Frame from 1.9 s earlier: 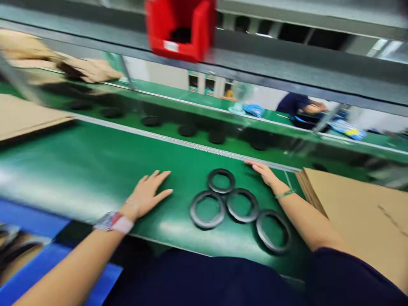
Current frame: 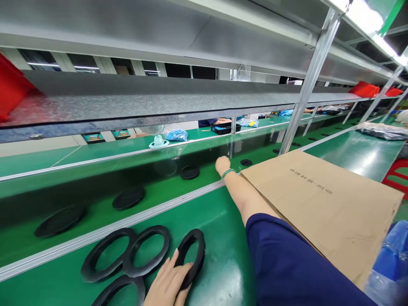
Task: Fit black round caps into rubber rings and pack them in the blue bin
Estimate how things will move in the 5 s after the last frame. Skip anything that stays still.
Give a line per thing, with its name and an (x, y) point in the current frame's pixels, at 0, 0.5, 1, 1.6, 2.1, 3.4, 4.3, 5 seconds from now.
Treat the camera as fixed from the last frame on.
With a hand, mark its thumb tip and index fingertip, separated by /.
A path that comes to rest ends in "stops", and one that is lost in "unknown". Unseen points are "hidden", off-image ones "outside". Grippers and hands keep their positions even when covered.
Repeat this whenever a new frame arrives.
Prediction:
black rubber ring: (190, 258) (175, 245) (175, 249) (164, 255) (147, 246) (147, 248) (144, 251) (145, 253)
black round cap: hidden hidden hidden (183, 185) (144, 234) (146, 246) (144, 249) (144, 253)
left hand: (185, 288)/(192, 267) (162, 258)/(170, 252) (168, 253)/(170, 245) (169, 278)/(166, 265) (159, 267)/(148, 256) (160, 266)/(142, 254) (151, 260)/(137, 249) (144, 256)/(138, 251)

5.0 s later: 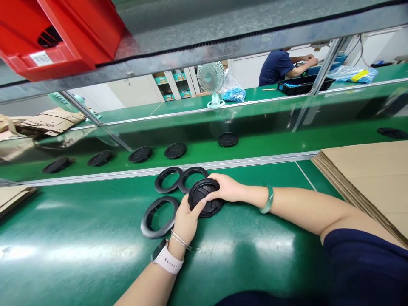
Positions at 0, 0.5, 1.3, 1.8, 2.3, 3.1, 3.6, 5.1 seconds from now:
black rubber ring: (206, 198) (248, 133) (254, 139) (254, 139) (254, 139) hidden hidden hidden
black rubber ring: (193, 179) (193, 179) (239, 228) (240, 229) (237, 231) (217, 198) (217, 200) (220, 207)
black round cap: (206, 198) (248, 133) (254, 139) (254, 139) (254, 139) hidden hidden hidden
left hand: (203, 198)/(198, 191) (206, 202)/(198, 185) (229, 252)/(231, 245) (230, 257)/(234, 246) (239, 263)/(236, 246) (210, 199)/(217, 198) (207, 197)/(211, 192) (198, 196)/(205, 190)
right hand: (206, 199)/(205, 185) (245, 143)/(246, 134) (229, 163)/(224, 158) (250, 150)/(260, 145) (220, 140)/(223, 132) (221, 165)/(221, 161) (219, 169)/(219, 168) (206, 187)/(202, 186)

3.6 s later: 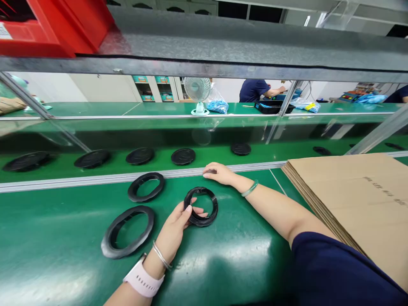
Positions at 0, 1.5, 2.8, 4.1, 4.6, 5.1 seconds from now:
black rubber ring: (201, 207) (203, 214) hidden hidden (193, 201) (187, 196)
black round cap: hidden hidden hidden hidden (263, 151) (248, 153)
left hand: (193, 203)/(195, 199) (184, 202)/(190, 197) unknown
right hand: (204, 176)/(203, 174) (193, 191)/(188, 191) (204, 165)/(204, 166) (302, 151)/(306, 151) (257, 148)/(259, 147) (247, 149)/(249, 151)

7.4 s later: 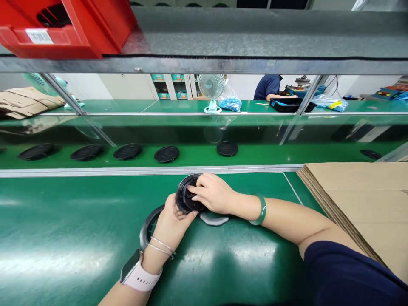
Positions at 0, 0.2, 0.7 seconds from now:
left hand: (200, 211)/(186, 198) (199, 210)/(184, 194) (194, 205)/(185, 194)
right hand: (192, 197)/(189, 191) (199, 179)/(197, 171) (195, 187)/(202, 184)

